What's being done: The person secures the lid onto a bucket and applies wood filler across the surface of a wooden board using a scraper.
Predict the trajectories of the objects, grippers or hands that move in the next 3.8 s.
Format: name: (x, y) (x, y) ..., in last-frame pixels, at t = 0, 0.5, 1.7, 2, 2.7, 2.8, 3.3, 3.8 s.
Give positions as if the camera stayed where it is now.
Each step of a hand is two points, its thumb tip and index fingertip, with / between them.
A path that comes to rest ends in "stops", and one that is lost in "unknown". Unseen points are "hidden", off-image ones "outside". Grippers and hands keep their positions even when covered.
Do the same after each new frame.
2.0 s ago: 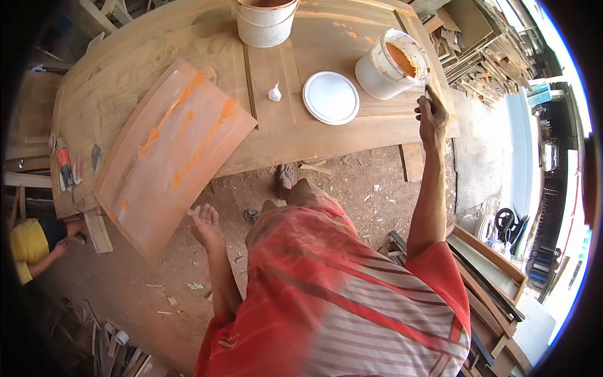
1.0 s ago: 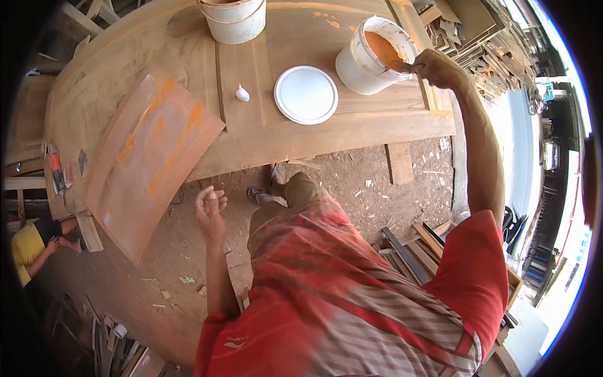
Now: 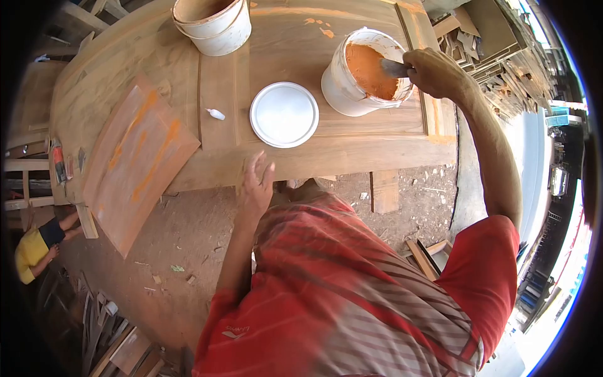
metal scraper with wooden handle: (398, 68) (404, 133) (386, 100) (392, 108) (397, 86) (393, 96) (403, 89) (420, 111)
round white bucket lid: (284, 115) (284, 115) (286, 111) (286, 110) (287, 109) (287, 108) (268, 69) (409, 54)
left hand: (273, 166)/(262, 151) (304, 151)/(290, 114) (301, 143)/(285, 110) (302, 143)/(287, 110) (307, 139)/(305, 108) (301, 141)/(304, 116) (231, 45)/(232, 31) (395, 99)/(417, 101)
right hand: (409, 75)/(418, 78) (418, 154)/(413, 135) (404, 110)/(402, 106) (402, 123)/(401, 120) (406, 109)/(408, 103) (405, 112)/(403, 103) (405, 103)/(403, 113) (434, 87)/(421, 80)

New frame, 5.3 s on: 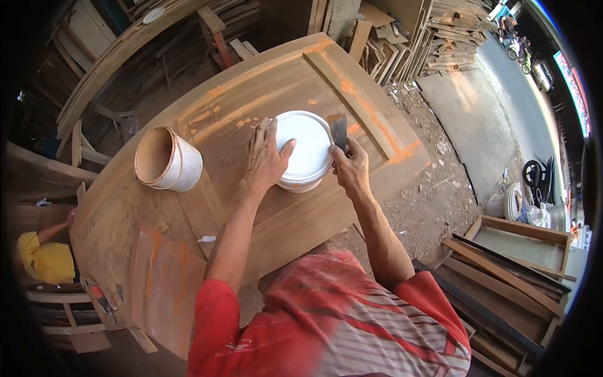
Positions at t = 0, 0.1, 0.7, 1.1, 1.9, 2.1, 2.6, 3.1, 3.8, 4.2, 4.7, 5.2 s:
metal scraper with wooden handle: (339, 135) (339, 136) (317, 87) (337, 91) (328, 88) (303, 51) (322, 117) (333, 164) stops
round white bucket lid: (300, 146) (299, 148) (297, 150) (294, 150) (302, 148) (302, 146) (306, 141) (291, 94) stops
white bucket of orange filler: (301, 181) (301, 181) (301, 181) (301, 181) (301, 181) (301, 181) (301, 181) (301, 181) (289, 136) (290, 115) stops
small white glue bottle: (207, 239) (207, 239) (207, 239) (207, 239) (207, 239) (207, 239) (207, 239) (207, 239) (219, 222) (251, 181) stops
left hand: (293, 143)/(272, 120) (296, 136)/(278, 114) (297, 134)/(282, 113) (308, 93)/(290, 74) (302, 122)/(283, 97) (291, 131)/(269, 110) (284, 129)/(262, 114) (236, 256)/(223, 256) (226, 218)/(221, 214) (256, 185)/(252, 178) (260, 201)/(234, 192) (163, 337)/(160, 335)
right hand: (333, 145)/(332, 140) (334, 146)/(334, 141) (321, 102)/(325, 100) (333, 108)/(337, 103) (326, 101)/(330, 99) (305, 64)/(306, 61) (330, 148)/(333, 133) (315, 211)/(317, 207) (289, 163)/(292, 160) (294, 188)/(298, 180) (296, 211)/(297, 200) (224, 255)/(226, 247)

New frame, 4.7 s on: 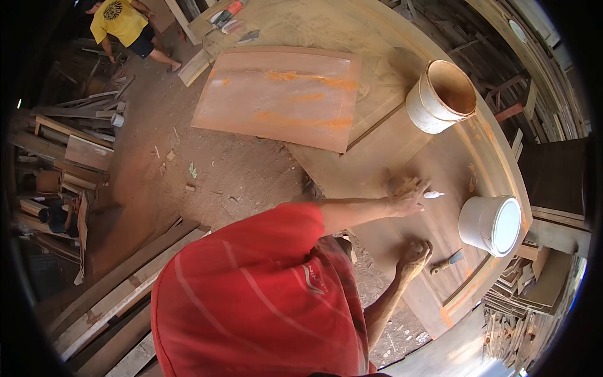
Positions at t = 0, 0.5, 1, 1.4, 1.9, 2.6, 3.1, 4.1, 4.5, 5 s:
wooden board with orange filler patches: (281, 99) (281, 99) (272, 95) (269, 92) (274, 99) (272, 100) (270, 98) (248, 80) (244, 81) (279, 103)
left hand: (421, 208)/(426, 180) (218, 97)/(218, 93) (205, 84)/(207, 89) (226, 79)/(223, 67) (238, 90)/(232, 73) (238, 92)/(236, 76) (209, 85)/(208, 86) (211, 87)/(218, 86) (207, 83)/(212, 79) (216, 103)/(209, 87)
right hand: (413, 243)/(422, 241) (367, 179)/(373, 178) (353, 93)/(354, 104) (340, 93)/(344, 98) (343, 96)/(360, 102) (347, 95)/(359, 103) (360, 117)/(376, 124) (224, 154)/(231, 160) (227, 150)/(233, 156) (237, 145)/(243, 155)

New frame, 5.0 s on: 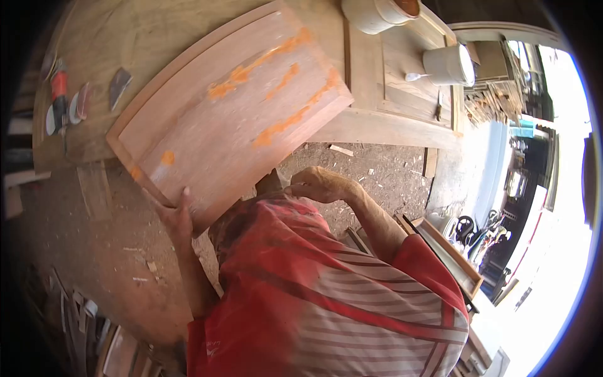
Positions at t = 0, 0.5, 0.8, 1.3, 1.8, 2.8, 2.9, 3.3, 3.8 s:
metal scraper with wooden handle: (439, 106) (438, 108) (440, 106) (361, 141) (208, 224) (218, 215) (223, 208) (240, 187) (234, 179)
wooden board with orange filler patches: (234, 113) (233, 109) (233, 111) (224, 130) (200, 151) (185, 156) (189, 155) stops
left hand: (186, 190)/(148, 188) (183, 189)/(156, 186) (178, 189)/(148, 193) (185, 194)/(185, 185) (179, 191)/(198, 195) (169, 196)/(195, 195) (174, 194)/(198, 192) (173, 198)/(198, 194) (176, 195)/(198, 186)
right hand: (292, 192)/(297, 192) (430, 109)/(439, 100) (435, 105)/(440, 106) (349, 162)/(355, 151) (210, 252)/(206, 235) (203, 245)/(199, 233) (209, 236)/(208, 227) (228, 211)/(235, 196) (220, 201)/(233, 184)

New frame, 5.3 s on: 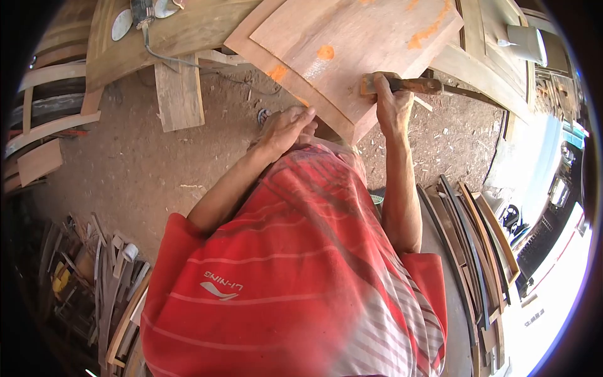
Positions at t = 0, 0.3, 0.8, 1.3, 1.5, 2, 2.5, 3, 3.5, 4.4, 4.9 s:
metal scraper with wooden handle: (400, 85) (398, 84) (397, 75) (396, 83) (394, 86) (397, 88) (394, 82) (392, 87) (388, 97) (397, 84) (390, 80)
left hand: (314, 113)/(313, 123) (307, 86)/(314, 93) stops
right hand: (379, 75)/(373, 79) (377, 75)/(370, 78) (374, 72)/(369, 78) (366, 76)/(365, 82) (368, 83)/(364, 90) (373, 79)/(367, 85) (370, 76)/(364, 86) (366, 82)/(359, 90) (359, 92)/(356, 97) (373, 75)/(368, 81) (365, 77)/(360, 87)

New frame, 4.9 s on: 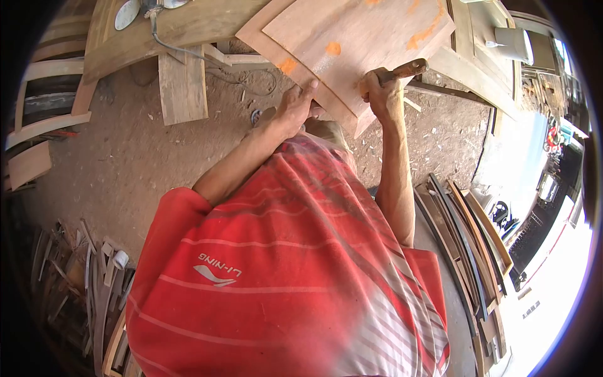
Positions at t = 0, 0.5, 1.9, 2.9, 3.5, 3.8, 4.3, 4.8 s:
metal scraper with wooden handle: (393, 75) (399, 88) (399, 83) (397, 84) (397, 85) (392, 81) (389, 95) (343, 151)
left hand: (313, 81)/(321, 87) (313, 81)/(321, 89) (313, 80)/(321, 86) (312, 80)/(318, 89) (315, 81)/(318, 90) (315, 81)/(318, 87) (314, 80)/(321, 90) (347, 147)/(348, 145)
right hand: (370, 73)/(365, 82) (378, 77)/(371, 80) (380, 75)/(371, 80) (374, 75)/(367, 81) (376, 74)/(370, 80) (367, 76)/(363, 83) (363, 90)/(360, 97) (348, 135)/(350, 111)

